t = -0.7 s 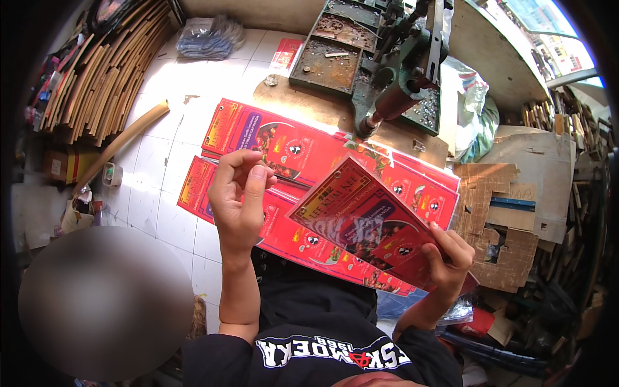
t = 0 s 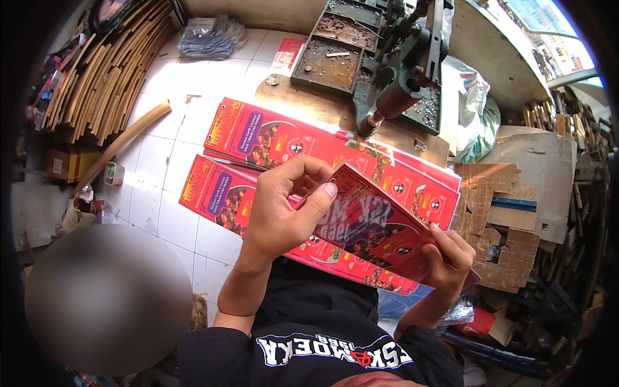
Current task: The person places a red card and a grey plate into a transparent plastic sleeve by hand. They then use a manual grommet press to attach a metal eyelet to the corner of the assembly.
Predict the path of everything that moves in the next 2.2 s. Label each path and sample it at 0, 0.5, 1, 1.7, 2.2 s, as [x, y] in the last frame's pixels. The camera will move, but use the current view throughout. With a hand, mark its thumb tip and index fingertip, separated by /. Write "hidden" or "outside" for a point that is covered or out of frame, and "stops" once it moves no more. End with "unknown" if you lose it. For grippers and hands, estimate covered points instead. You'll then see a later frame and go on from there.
left hand: [332, 186]/[331, 182] [327, 187]/[326, 184] [326, 187]/[322, 185] [323, 191]/[320, 189] [319, 193]/[315, 192]

